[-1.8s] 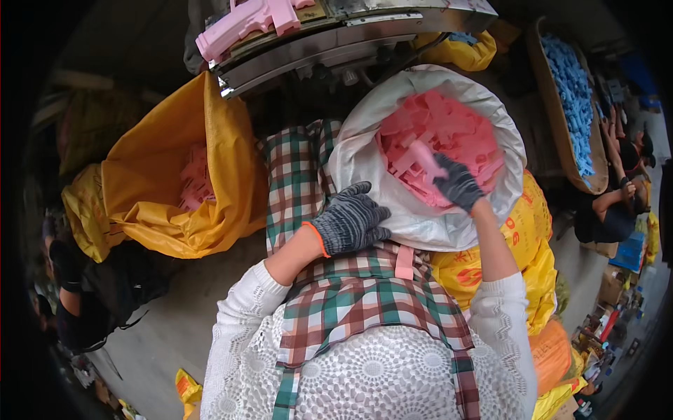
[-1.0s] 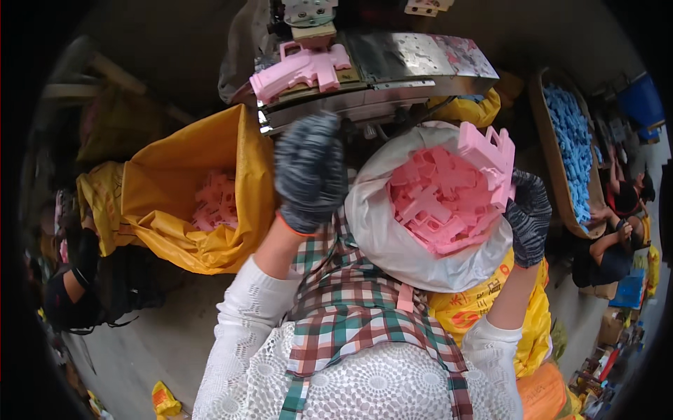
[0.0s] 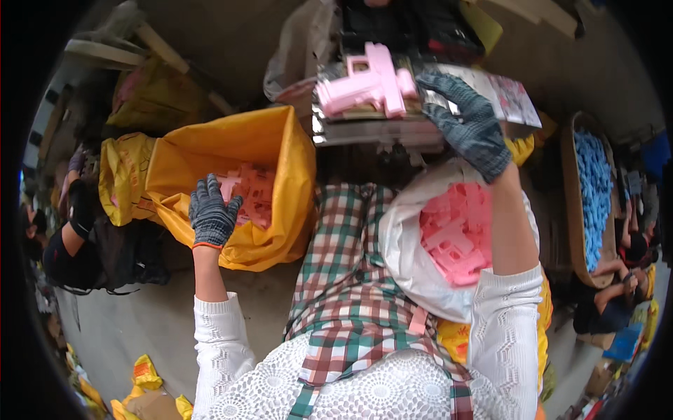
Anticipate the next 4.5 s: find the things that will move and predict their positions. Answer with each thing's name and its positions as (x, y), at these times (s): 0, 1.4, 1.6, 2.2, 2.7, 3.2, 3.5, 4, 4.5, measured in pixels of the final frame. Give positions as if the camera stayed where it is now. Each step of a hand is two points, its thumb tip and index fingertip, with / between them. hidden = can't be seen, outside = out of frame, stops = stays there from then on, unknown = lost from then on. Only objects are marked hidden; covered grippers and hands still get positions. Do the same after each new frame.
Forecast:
pink toy gun shell: (370, 85) (370, 85) (370, 85) (368, 83) (242, 123) hidden hidden hidden hidden
pink toy gun shell: hidden (404, 194) (420, 214) (458, 192) (383, 100) (361, 84) stops
pink toy gun shell: hidden hidden hidden hidden hidden hidden hidden (442, 245) (415, 188)
left hand: (234, 197)/(206, 173) (398, 226)/(401, 208) (406, 234)/(408, 206) (353, 109)/(333, 78) (241, 159)/(217, 132) (275, 193)/(271, 165) (339, 237)/(346, 215) (391, 256)/(399, 207) (373, 198)/(373, 161)
right hand: (429, 106)/(424, 81) (447, 253)/(451, 230) (461, 245)/(456, 223) (470, 238)/(484, 201) (421, 129)/(416, 90) (463, 210)/(459, 191) (444, 220)/(444, 192) (484, 243)/(470, 223) (441, 231)/(448, 201)

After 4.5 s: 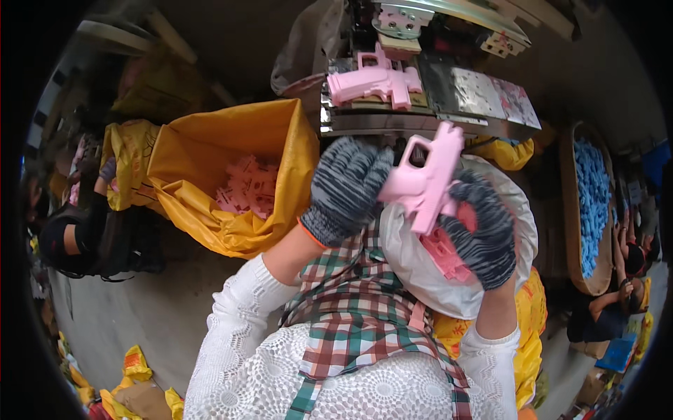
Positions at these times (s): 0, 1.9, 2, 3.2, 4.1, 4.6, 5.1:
pink toy gun shell: (423, 181) (376, 75) (376, 75) (234, 143) hidden hidden hidden
pink toy gun shell: hidden (388, 230) (386, 233) (379, 78) stops
pink toy gun shell: hidden hidden hidden hidden (457, 220) (397, 224) (417, 214)
left hand: (381, 189)/(385, 152) (382, 230)/(393, 214) (378, 239)/(390, 220) (231, 169)/(203, 138) (360, 241)/(362, 201) (396, 252)/(413, 219) (388, 234)/(398, 198)
right hand: (446, 224)/(455, 194) (425, 256)/(422, 235) (428, 253)/(425, 231) (415, 101)/(409, 72) (487, 217)/(483, 200) (442, 216)/(448, 188) (427, 249)/(434, 213)

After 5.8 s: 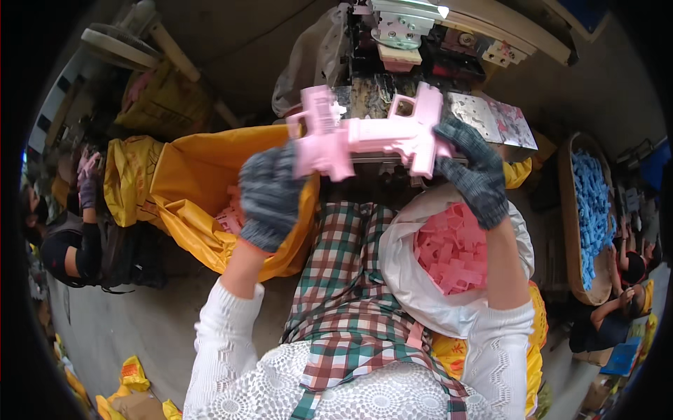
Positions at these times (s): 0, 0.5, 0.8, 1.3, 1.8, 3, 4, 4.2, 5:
pink toy gun shell: (405, 132) (378, 109) (378, 109) (378, 109) (378, 109) (378, 109) hidden hidden hidden
pink toy gun shell: hidden hidden hidden (454, 257) (425, 225) (381, 109) stops
pink toy gun shell: hidden hidden hidden hidden hidden hidden (443, 253) (415, 267) (441, 189)
left hand: (303, 175)/(290, 141) (267, 203)/(258, 170) (416, 282)/(431, 256) (399, 275)/(404, 235) (389, 232)/(396, 200) (233, 211)/(208, 182) (385, 267)/(392, 224) (388, 290)/(403, 250) (375, 118)/(361, 82)
right hand: (438, 164)/(440, 129) (444, 239)/(441, 231) (427, 295)/(428, 278) (469, 274)/(466, 251) (443, 258)/(448, 231) (433, 125)/(429, 104) (472, 257)/(466, 239) (454, 256)/(448, 219) (463, 228)/(483, 183)

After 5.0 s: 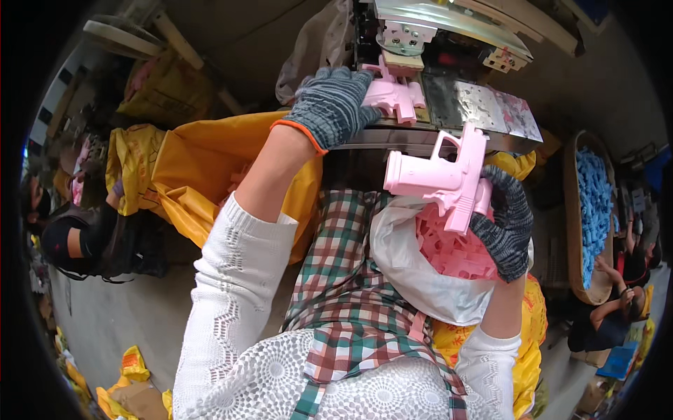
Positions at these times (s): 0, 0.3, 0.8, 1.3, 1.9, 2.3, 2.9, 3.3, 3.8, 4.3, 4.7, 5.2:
pink toy gun shell: (389, 94) (335, 124) hidden hidden hidden hidden hidden hidden hidden hidden hidden hidden
pink toy gun shell: (446, 178) (420, 127) (380, 97) (380, 97) (380, 97) (380, 97) (388, 93) (233, 168) hidden hidden hidden hidden
pink toy gun shell: hidden hidden hidden hidden (432, 222) (454, 181) (430, 148) (385, 98) stops
pink toy gun shell: hidden hidden hidden hidden hidden hidden hidden hidden hidden (439, 244) (414, 203) (487, 163)
left hand: (380, 107)/(365, 70) (313, 160)/(305, 126) (260, 200)/(246, 170) (332, 237)/(337, 212) (397, 240)/(397, 220) (341, 165)/(344, 142) (364, 120)/(356, 78) (235, 186)/(210, 153) (316, 214)/(317, 187) (400, 256)/(407, 221) (370, 201)/(383, 201) (324, 149)/(312, 123)
right hand: (467, 220)/(488, 174) (449, 163)/(452, 122) (449, 190)/(436, 179) (456, 235)/(454, 226) (463, 210)/(465, 184) (472, 226)/(484, 191) (457, 190)/(469, 147) (423, 116)/(414, 84) (452, 215)/(448, 204) (463, 249)/(457, 241) (457, 233)/(454, 195) (508, 207)/(525, 175)

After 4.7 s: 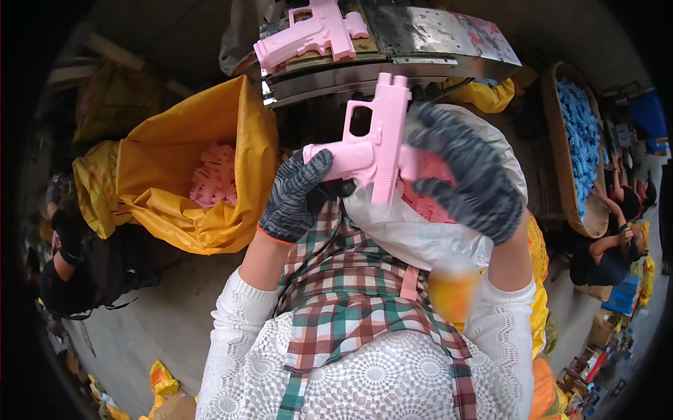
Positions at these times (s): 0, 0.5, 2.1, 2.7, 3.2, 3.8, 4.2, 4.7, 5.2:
pink toy gun shell: (370, 147) (452, 81) (313, 35) (313, 35) (313, 35) (300, 60) (194, 168) hidden hidden
pink toy gun shell: hidden hidden hidden (351, 200) (387, 154) (369, 66) (313, 34) stops
left hand: (321, 155)/(340, 151) (252, 109)/(233, 84) (261, 188)/(250, 158) (333, 205)/(338, 191) (262, 125)/(255, 99) (279, 108)/(260, 69) (190, 179)/(157, 159) (267, 169)/(259, 141) (380, 199)/(375, 172)
right hand: (432, 174)/(419, 130) (490, 137)/(506, 97) (447, 183)/(447, 152) (379, 226)/(377, 193) (422, 195)/(430, 159) (417, 116)/(424, 69) (379, 49)/(371, 22) (447, 194)/(451, 182) (428, 174)/(416, 157)

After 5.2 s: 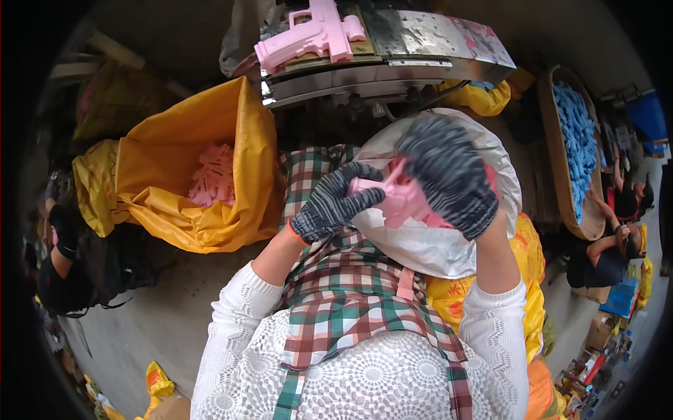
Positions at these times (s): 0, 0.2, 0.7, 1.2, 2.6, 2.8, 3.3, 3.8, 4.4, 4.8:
pink toy gun shell: (312, 36) (312, 36) (312, 36) (266, 63) hidden hidden hidden hidden hidden hidden
pink toy gun shell: (395, 195) (376, 168) (402, 144) (373, 75) (316, 39) (316, 39) (316, 39) (326, 33) hidden hidden
pink toy gun shell: hidden hidden hidden hidden (372, 177) (338, 187) (397, 152) (389, 88) (314, 40) (314, 40)
left hand: (376, 200)/(371, 174) (338, 174)/(342, 159) (281, 76)/(254, 48) (256, 107)/(232, 74) (334, 213)/(331, 176) (325, 205)/(327, 188) (271, 131)/(265, 111) (298, 68)/(292, 26) (204, 181)/(178, 153) (264, 177)/(257, 150)
right hand: (423, 176)/(411, 158) (427, 187)/(428, 155) (439, 184)/(449, 144) (419, 115)/(423, 72) (389, 204)/(395, 172) (363, 213)/(368, 176) (426, 197)/(441, 153) (424, 139)/(450, 81) (390, 66)/(380, 36) (425, 208)/(426, 200)

